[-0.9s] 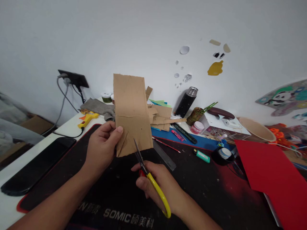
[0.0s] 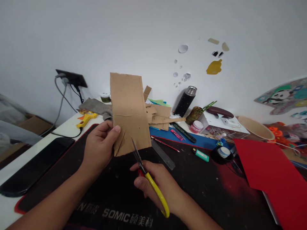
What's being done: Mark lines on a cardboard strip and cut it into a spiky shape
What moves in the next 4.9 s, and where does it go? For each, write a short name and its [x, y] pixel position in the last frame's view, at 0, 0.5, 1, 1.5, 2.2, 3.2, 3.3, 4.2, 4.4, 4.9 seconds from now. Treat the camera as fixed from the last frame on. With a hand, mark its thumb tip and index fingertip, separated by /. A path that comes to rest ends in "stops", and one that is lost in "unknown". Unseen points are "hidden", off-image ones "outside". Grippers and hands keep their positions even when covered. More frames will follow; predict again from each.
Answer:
brown cardboard strip: [130, 114] [130, 114] [130, 114] [130, 114] [131, 115] [132, 117] [132, 116] [119, 121] [119, 121] [124, 122]
left hand: [121, 126]/[118, 133] [122, 127]/[118, 133] [121, 127]/[118, 133] [122, 126]/[118, 133] [125, 128]/[120, 134] [125, 128]/[122, 135] [125, 128]/[122, 135] [120, 119]/[119, 119] [118, 120]/[119, 119] [124, 119]/[124, 120]
right hand: [129, 182]/[129, 172] [129, 180]/[129, 172] [128, 180]/[129, 173] [128, 181]/[129, 172] [129, 178]/[131, 178] [137, 171]/[142, 180] [136, 171]/[143, 180] [123, 188]/[132, 182] [122, 192]/[132, 179] [129, 177]/[136, 182]

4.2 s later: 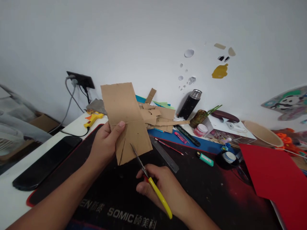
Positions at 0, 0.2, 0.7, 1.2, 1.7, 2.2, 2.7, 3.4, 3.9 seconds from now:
brown cardboard strip: [126, 122] [126, 122] [130, 123] [140, 116] [145, 114] stops
yellow and red handled scissors: [150, 180] [150, 179] [152, 178] [157, 168] [160, 165] [159, 166] [159, 166] stops
left hand: [127, 121]/[126, 121] [126, 121]/[125, 121] [131, 120]/[130, 122] [141, 114]/[140, 116] [147, 112]/[145, 113] stops
right hand: [129, 188]/[136, 182] [129, 192]/[137, 180] [134, 178]/[141, 183] [144, 165]/[147, 172] [147, 161]/[150, 168] [143, 172]/[145, 164] [142, 168]/[145, 165] [147, 163]/[152, 171] [147, 164]/[151, 172]

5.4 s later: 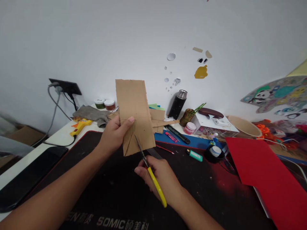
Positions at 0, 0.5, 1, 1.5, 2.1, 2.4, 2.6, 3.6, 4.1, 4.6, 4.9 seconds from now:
right hand: [133, 169]/[139, 173] [136, 167]/[142, 173] [140, 166]/[145, 173] [140, 166]/[145, 173] [127, 188]/[138, 173] [127, 185]/[136, 174] [127, 185]/[136, 172] [130, 177]/[135, 172] [133, 173]/[138, 175] [137, 167]/[143, 174] [139, 168]/[146, 176]

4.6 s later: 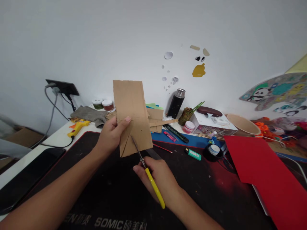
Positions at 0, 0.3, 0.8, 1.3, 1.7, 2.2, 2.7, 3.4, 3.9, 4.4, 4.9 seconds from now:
right hand: [134, 167]/[140, 174] [137, 168]/[144, 176] [134, 169]/[138, 175] [127, 179]/[134, 176] [130, 175]/[135, 175] [132, 171]/[138, 174] [136, 167]/[142, 176] [136, 169]/[140, 176] [124, 189]/[136, 178] [126, 179]/[134, 173] [129, 174]/[134, 173]

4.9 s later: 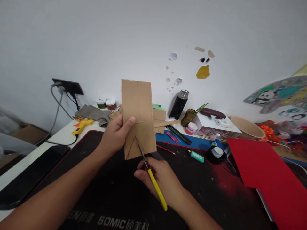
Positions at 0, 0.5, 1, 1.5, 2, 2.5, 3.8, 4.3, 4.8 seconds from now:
right hand: [132, 174]/[137, 173] [134, 170]/[139, 174] [137, 168]/[142, 175] [139, 167]/[144, 175] [139, 168]/[142, 175] [126, 188]/[137, 176] [130, 173]/[134, 171] [134, 171]/[137, 173] [137, 169]/[139, 173]

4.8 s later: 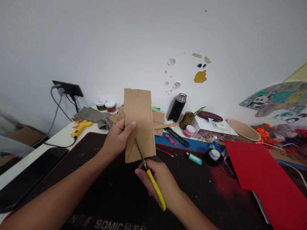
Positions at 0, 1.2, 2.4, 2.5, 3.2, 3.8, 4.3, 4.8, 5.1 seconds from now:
right hand: [135, 171]/[137, 176] [138, 171]/[141, 178] [124, 200]/[130, 174] [124, 202]/[130, 175] [128, 200]/[130, 173] [129, 176]/[133, 171] [133, 172]/[136, 173] [135, 170]/[139, 174] [136, 170]/[141, 175]

